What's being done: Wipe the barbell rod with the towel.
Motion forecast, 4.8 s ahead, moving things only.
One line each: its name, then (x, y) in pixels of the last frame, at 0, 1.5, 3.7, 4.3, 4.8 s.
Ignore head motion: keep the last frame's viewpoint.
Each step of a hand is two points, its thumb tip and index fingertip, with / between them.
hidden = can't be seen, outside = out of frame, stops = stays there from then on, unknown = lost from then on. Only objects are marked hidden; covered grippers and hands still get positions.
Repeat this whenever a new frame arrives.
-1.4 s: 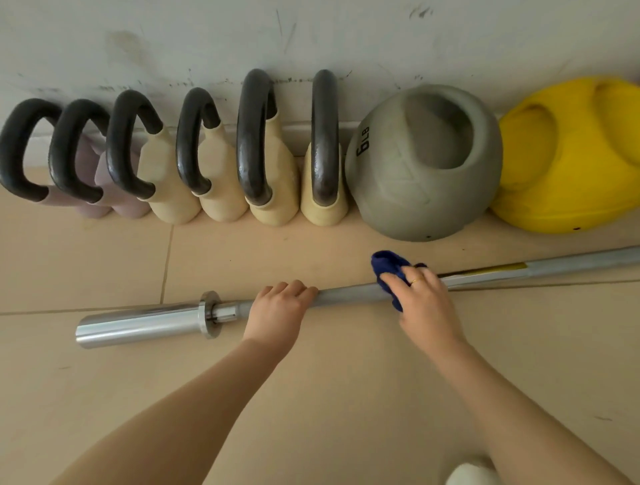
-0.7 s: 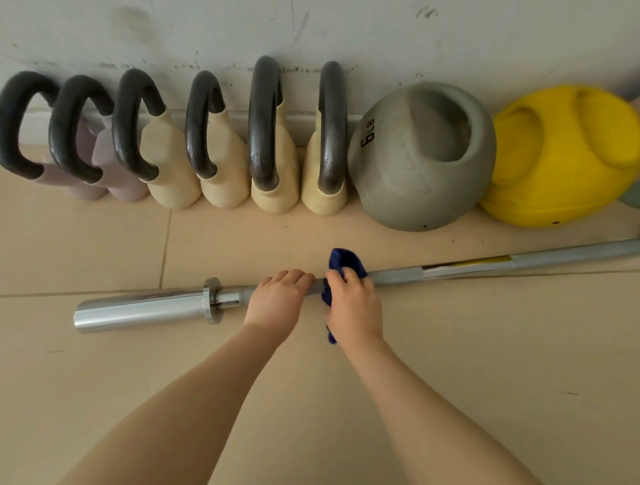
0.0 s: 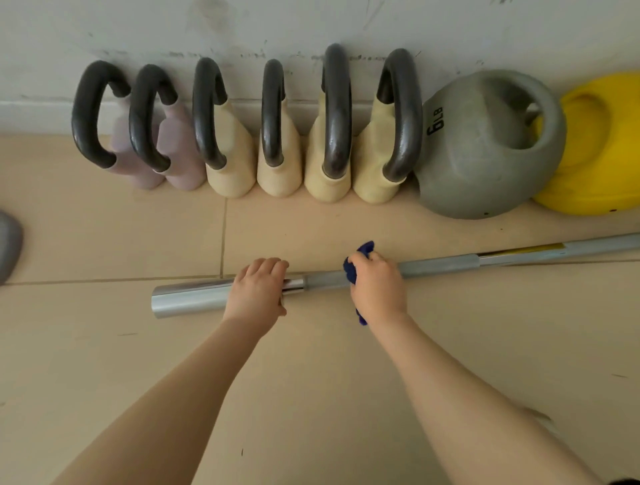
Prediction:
blue towel: (358, 268) (432, 252) (298, 281) (341, 248) (362, 244)
steel barbell rod: (520, 255) (529, 250) (510, 238) (504, 236) (513, 234)
left hand: (286, 305)/(286, 260) (337, 287)/(348, 275) (272, 290)/(273, 254) (277, 282)/(276, 239) (272, 272)/(272, 230)
right hand: (357, 275)/(352, 262) (440, 288)/(431, 264) (305, 279)/(291, 272) (350, 265)/(343, 253) (375, 257)/(368, 242)

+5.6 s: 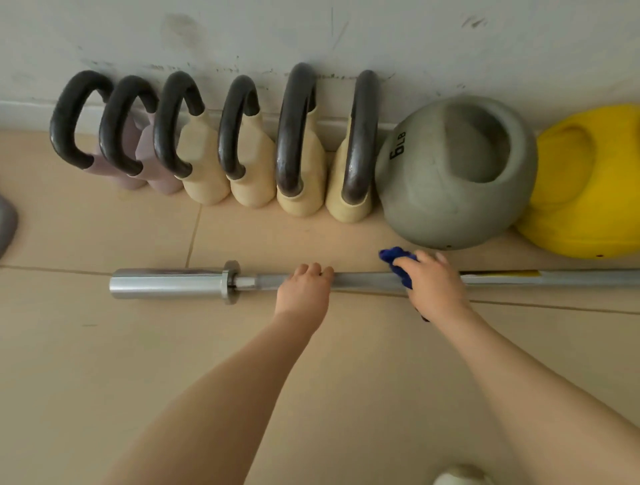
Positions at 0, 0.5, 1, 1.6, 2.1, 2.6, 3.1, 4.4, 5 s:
blue towel: (399, 264) (426, 269) (441, 276) (312, 290) (330, 298) (512, 295) (543, 290) (573, 319) outside
steel barbell rod: (497, 278) (506, 284) (506, 292) (486, 308) (487, 306) (492, 304) (478, 303) (491, 337) (490, 323)
left hand: (319, 280)/(326, 263) (314, 283)/(322, 276) (302, 293)/(317, 280) (227, 331)/(238, 303) (235, 301)/(252, 278) (395, 303)/(414, 277) (501, 297)/(494, 288) (531, 331)/(531, 314) (531, 321)/(528, 306)
right hand: (423, 274)/(413, 261) (433, 289)/(423, 268) (418, 302)/(410, 278) (324, 322)/(317, 298) (347, 336)/(325, 302) (525, 317)/(511, 287) (555, 299)/(531, 280) (596, 349)/(578, 328) outside

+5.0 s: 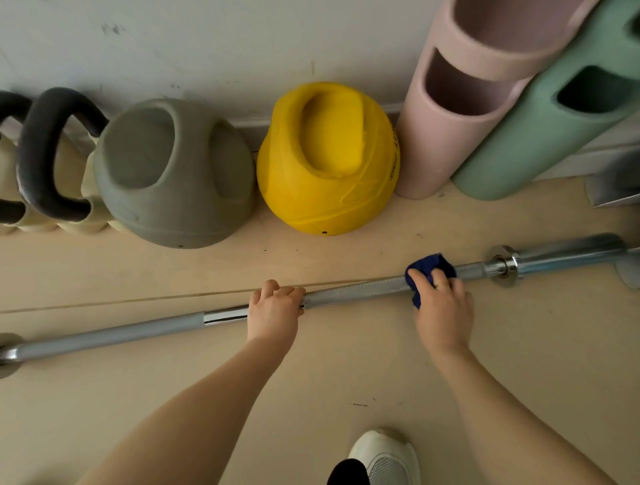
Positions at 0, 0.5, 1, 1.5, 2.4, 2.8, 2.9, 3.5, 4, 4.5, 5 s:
blue towel: (428, 272) (465, 259) (423, 254) (443, 256) (358, 317) (367, 310) (358, 313) (461, 308) (512, 324) (449, 347) (410, 333)
steel barbell rod: (255, 310) (261, 304) (259, 294) (257, 300) (258, 347) (258, 353) (259, 351) (269, 362) (270, 384) (270, 402) (264, 379)
left hand: (297, 302)/(302, 286) (315, 329)/(330, 303) (326, 273)/(335, 259) (330, 284)/(333, 268) (305, 343)/(300, 338) (307, 347)/(302, 337) (306, 347)/(303, 336) (327, 349)/(335, 340) (328, 372)/(335, 353) (332, 384)/(340, 363) (328, 356)/(335, 343)
right hand: (418, 311)/(412, 278) (455, 302)/(447, 267) (428, 288)/(421, 258) (441, 282)/(437, 261) (343, 366)/(340, 343) (358, 354)/(355, 337) (353, 364)/(349, 347) (457, 343)/(455, 324) (485, 364)/(485, 343) (443, 392)/(441, 376) (416, 356)/(408, 340)

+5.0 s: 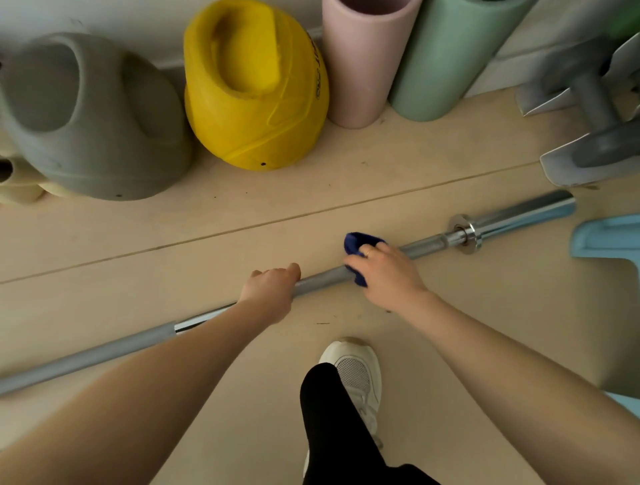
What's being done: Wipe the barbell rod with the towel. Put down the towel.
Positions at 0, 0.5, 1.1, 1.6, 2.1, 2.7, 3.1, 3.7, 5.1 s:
blue towel: (360, 250) (323, 229) (283, 242) (352, 205) (408, 189) (389, 170) (409, 158) (347, 190) (289, 229)
steel barbell rod: (228, 311) (225, 292) (221, 278) (215, 268) (214, 264) (208, 242) (206, 238) (201, 223) (206, 221)
left hand: (287, 282)/(293, 271) (279, 268)/(266, 254) (262, 254)/(264, 252) (248, 250)/(258, 219) (304, 269)/(323, 237) (304, 207)/(302, 186) (272, 240)/(279, 217) (276, 196)/(280, 178) (265, 219)/(249, 203)
right hand: (366, 269)/(359, 257) (323, 267)/(318, 254) (292, 265)/(276, 259) (367, 227)/(359, 200) (402, 219)/(403, 188) (401, 198)/(392, 171) (405, 189)/(412, 152) (348, 198)/(359, 177) (275, 194)/(264, 198)

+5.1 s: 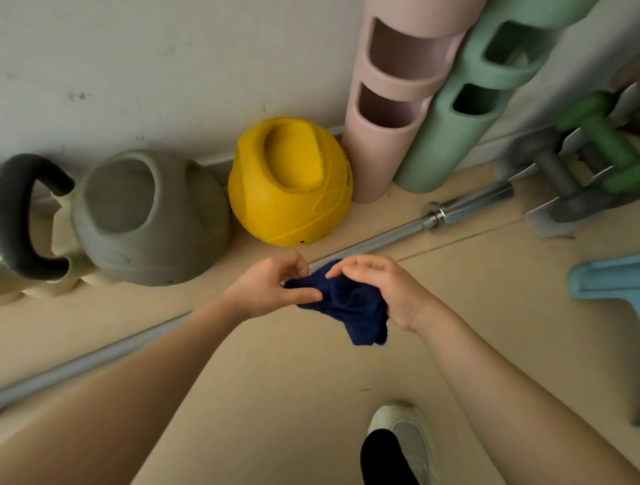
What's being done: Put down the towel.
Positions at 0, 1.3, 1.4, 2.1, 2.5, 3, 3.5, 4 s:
blue towel: (350, 303) (314, 243) (335, 225) outside hidden hidden hidden outside
left hand: (325, 295)/(308, 282) (251, 224)/(250, 217) (269, 183)/(270, 168) outside unknown
right hand: (336, 274)/(330, 278) (388, 197)/(387, 191) (383, 221)/(383, 213) outside unknown

